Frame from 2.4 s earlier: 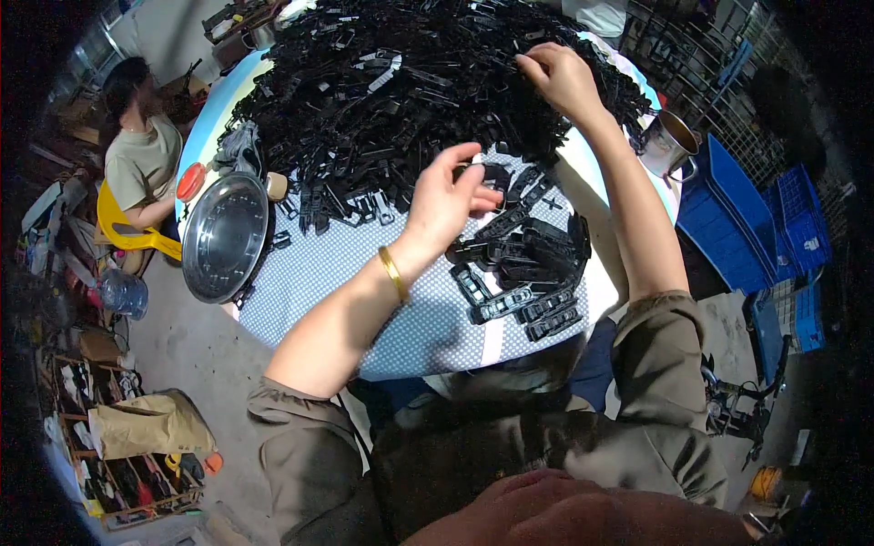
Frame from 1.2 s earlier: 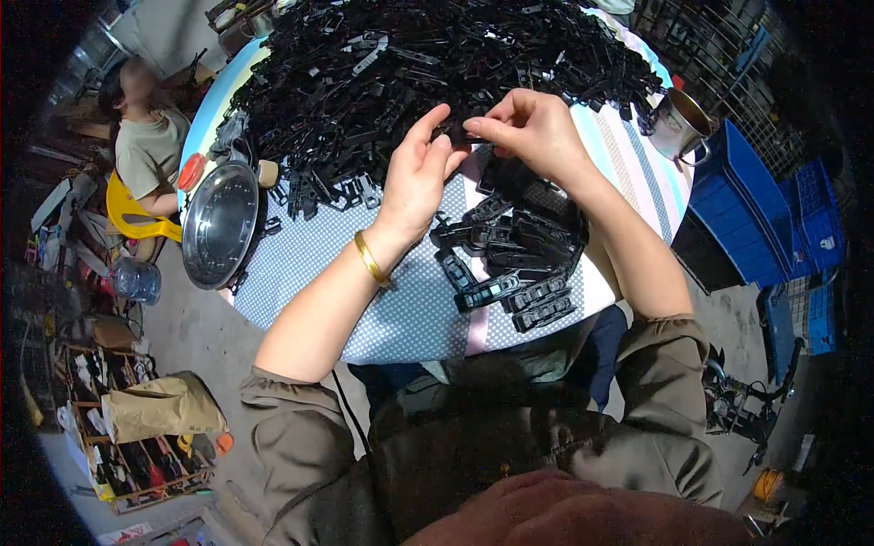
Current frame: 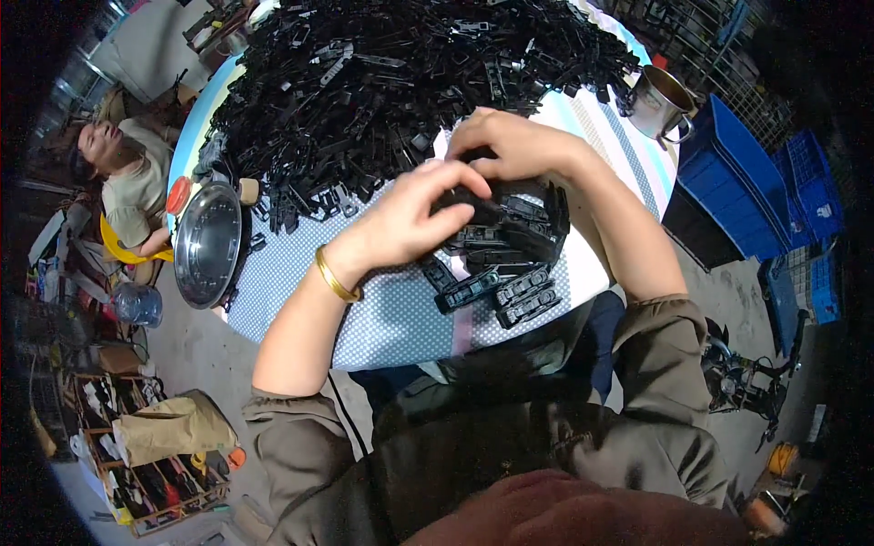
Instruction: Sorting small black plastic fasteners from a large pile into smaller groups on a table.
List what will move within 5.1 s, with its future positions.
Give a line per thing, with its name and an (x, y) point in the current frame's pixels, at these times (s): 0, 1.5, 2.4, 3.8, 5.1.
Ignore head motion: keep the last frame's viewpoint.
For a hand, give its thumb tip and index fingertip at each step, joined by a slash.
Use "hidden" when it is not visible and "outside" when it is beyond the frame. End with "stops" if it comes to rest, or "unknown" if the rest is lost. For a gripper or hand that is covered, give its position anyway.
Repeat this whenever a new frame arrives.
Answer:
black plastic fastener: (471, 156) (447, 136) (423, 137) (436, 136) (421, 134)
left hand: (467, 216)/(477, 192) (430, 144)/(431, 130) unknown
right hand: (473, 168)/(451, 157) (544, 59)/(538, 40) (445, 134)/(440, 111) (457, 132)/(442, 101) (451, 132)/(437, 117)

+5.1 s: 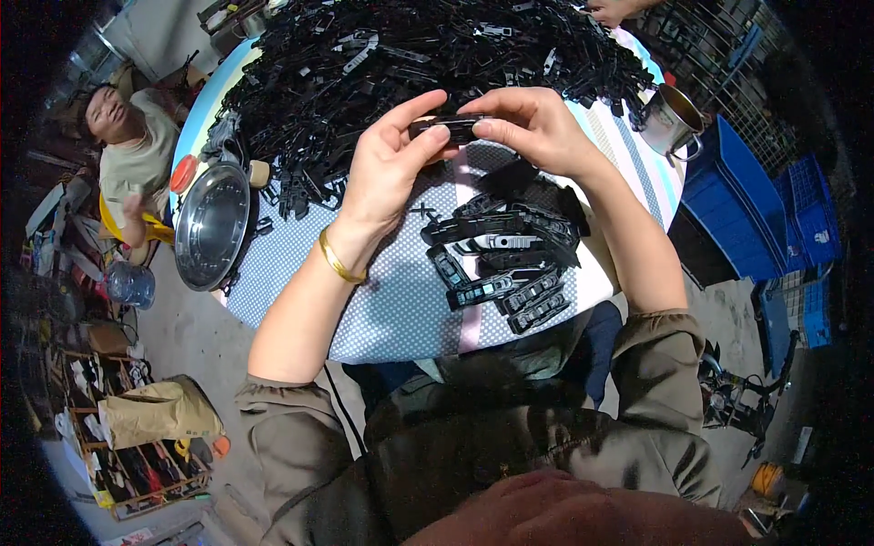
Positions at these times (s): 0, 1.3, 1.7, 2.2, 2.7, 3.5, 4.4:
black plastic fastener: hidden (452, 137) (461, 155) (467, 160) (465, 142) (450, 132) (448, 130)
left hand: (445, 130)/(443, 98) (463, 154)/(459, 113) (446, 143)/(450, 135) (465, 156)/(471, 145) (450, 139)/(455, 130) (433, 125)/(446, 122) (433, 131)/(436, 111)
right hand: (476, 131)/(462, 115) (468, 130)/(464, 111) (577, 47)/(573, 44) (490, 47)/(492, 34) (488, 92)/(486, 82) (470, 127)/(463, 107) (470, 124)/(486, 127)

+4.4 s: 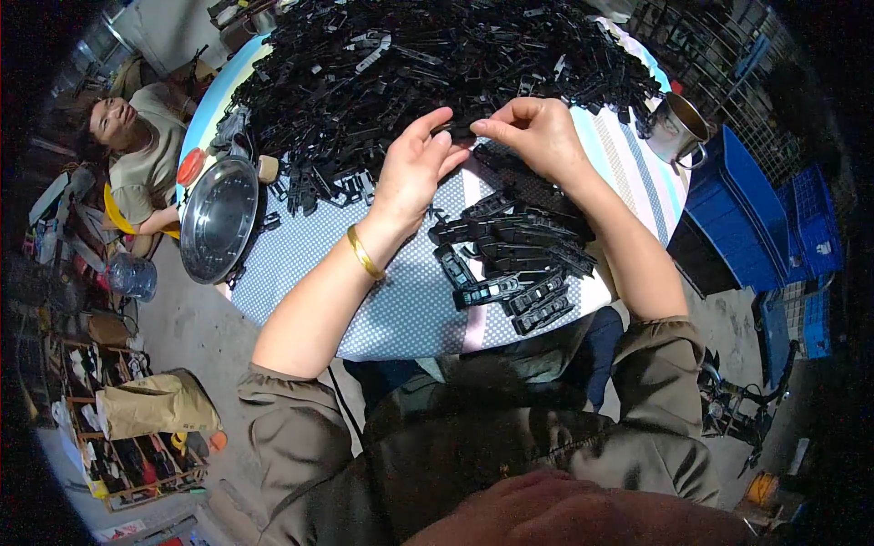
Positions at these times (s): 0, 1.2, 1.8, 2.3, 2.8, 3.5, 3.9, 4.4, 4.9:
black plastic fastener: (457, 132) (471, 142) (455, 135) (458, 123) (455, 128) (461, 128) (491, 204) hidden hidden
black plastic fastener: (500, 161) (500, 161) (500, 161) (500, 161) (500, 161) (500, 161) (494, 146) (462, 119) (448, 137)
small black plastic buckle frame: hidden (542, 79) (470, 120) (471, 120) (470, 124) (472, 127) hidden hidden hidden
left hand: (443, 133)/(447, 113) (450, 139)/(457, 130) (434, 128)/(455, 120) (437, 118)/(445, 107) (435, 125)/(439, 113) (458, 133)/(461, 103) (507, 211)/(520, 204) (449, 130)/(444, 113) (443, 149)/(443, 123)
right hand: (479, 127)/(495, 130) (543, 69)/(546, 60) (481, 131)/(480, 97) (483, 135)/(483, 107) (488, 135)/(483, 110) (494, 129)/(478, 114) (527, 149)/(511, 123) (490, 137)/(481, 106) (484, 126)/(484, 126)

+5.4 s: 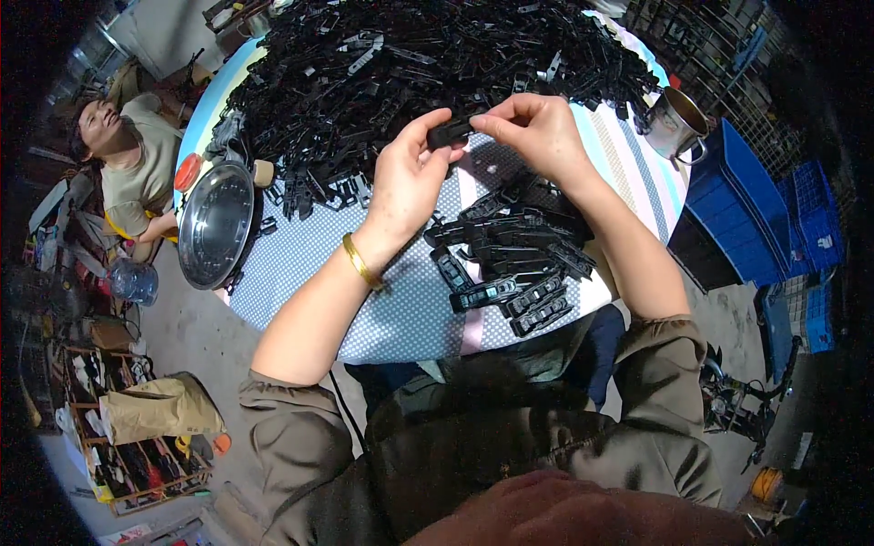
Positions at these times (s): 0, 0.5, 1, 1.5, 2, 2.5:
black plastic fastener: (449, 132) (464, 126) (473, 154) (475, 156) (456, 134) (450, 145)
left hand: (446, 148)/(445, 115) (447, 134)/(443, 107) (469, 158)/(468, 132) (474, 160)/(476, 134) (441, 133)/(452, 117) (466, 149)/(463, 126)
right hand: (479, 124)/(488, 123) (497, 84)/(512, 111) (576, 56)/(571, 40) (566, 44)/(562, 32) (480, 128)/(478, 115) (480, 150)/(475, 137)

